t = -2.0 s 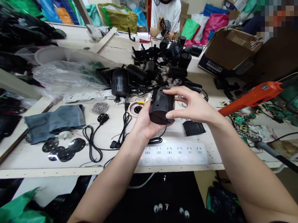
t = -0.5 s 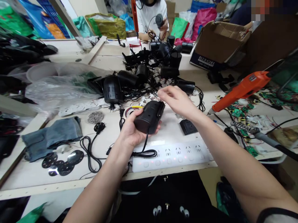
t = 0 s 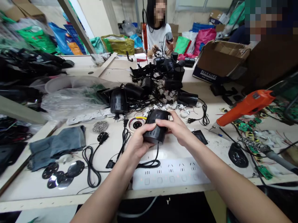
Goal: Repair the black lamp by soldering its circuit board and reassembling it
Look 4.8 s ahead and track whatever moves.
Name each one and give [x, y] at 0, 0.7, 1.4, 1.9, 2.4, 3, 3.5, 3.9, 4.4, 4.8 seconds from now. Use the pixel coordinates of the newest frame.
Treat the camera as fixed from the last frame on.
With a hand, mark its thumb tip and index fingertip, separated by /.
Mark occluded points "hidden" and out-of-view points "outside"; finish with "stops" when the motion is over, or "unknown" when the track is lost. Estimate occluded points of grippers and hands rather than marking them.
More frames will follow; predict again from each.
black lamp with power cord: [156, 126] [156, 135] [158, 131] [160, 136] [159, 139] [173, 132] [167, 124] [99, 92] hidden outside
left hand: [155, 124]/[156, 122] [159, 153]/[157, 121] [159, 132]/[159, 131] [157, 125]/[167, 134] [164, 124]/[160, 131] [179, 137]/[165, 125] [172, 129]/[163, 120] [85, 87]/[97, 91] unknown
right hand: [155, 120]/[162, 112] [152, 141]/[155, 120] [164, 105]/[160, 122] [167, 119]/[161, 123] [160, 137]/[158, 138] [227, 119]/[213, 127] [189, 145]/[191, 154] [129, 172]/[129, 148] [128, 162]/[120, 161] outside

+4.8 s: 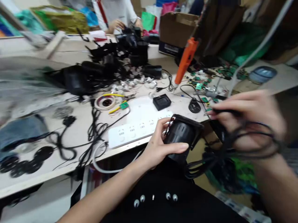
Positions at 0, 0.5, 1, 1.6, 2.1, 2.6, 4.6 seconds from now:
black lamp with power cord: [183, 138] [183, 148] [183, 144] [187, 147] [184, 146] [184, 146] [179, 149]
left hand: [186, 143]/[172, 119] [187, 147]/[176, 143] [185, 136]/[187, 144] [185, 136]/[189, 144] [182, 135]/[187, 143] [182, 135]/[188, 143] [178, 135]/[185, 139]
right hand: [214, 112]/[210, 110] [172, 117]/[171, 116] [170, 114]/[169, 114] [174, 115]/[169, 116] [173, 115]/[169, 114] [173, 117]/[174, 118] [150, 126]/[149, 125]

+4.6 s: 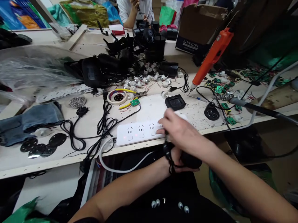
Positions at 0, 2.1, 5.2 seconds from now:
black lamp with power cord: [191, 160] [197, 156] [189, 170]
left hand: [190, 143]/[198, 149] [194, 144]/[197, 152] [190, 151]/[192, 162]
right hand: [161, 129]/[160, 128] [185, 118]/[184, 122] [184, 122]/[185, 123]

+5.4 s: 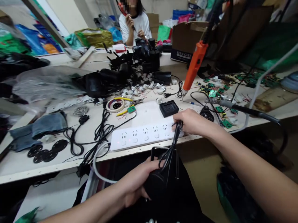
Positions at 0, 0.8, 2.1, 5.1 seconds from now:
black lamp with power cord: [162, 175] [145, 108] [148, 108] [151, 108]
orange electric screwdriver: [195, 66] [195, 66] [189, 59] [130, 53]
right hand: [178, 126]/[177, 128] [179, 112]/[171, 112] [172, 64]/[178, 59] [144, 42]/[130, 66]

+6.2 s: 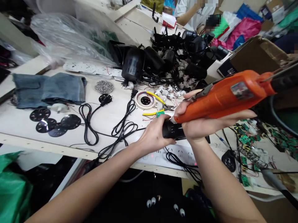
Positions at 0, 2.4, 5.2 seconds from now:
black lamp with power cord: [173, 129] [181, 125] hidden
orange electric screwdriver: [221, 98] [282, 123] [282, 123]
left hand: [174, 141]/[170, 119] [179, 137]/[173, 117] [132, 127]/[130, 122]
right hand: [243, 114]/[181, 101] [235, 138]/[243, 128] unknown

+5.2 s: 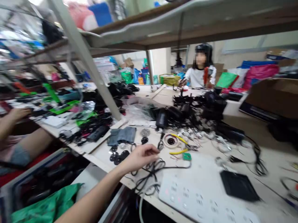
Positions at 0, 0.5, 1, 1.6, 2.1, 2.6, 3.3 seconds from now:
black lamp with power cord: [162, 119] [162, 119] [161, 107] [141, 108] [157, 139] [193, 147] [202, 164]
left hand: [162, 156]/[161, 154] [169, 126]/[157, 115] [159, 111]/[157, 111] [132, 111]/[139, 113] [151, 137]/[151, 144] [187, 143]/[185, 150] [195, 174]/[195, 153]

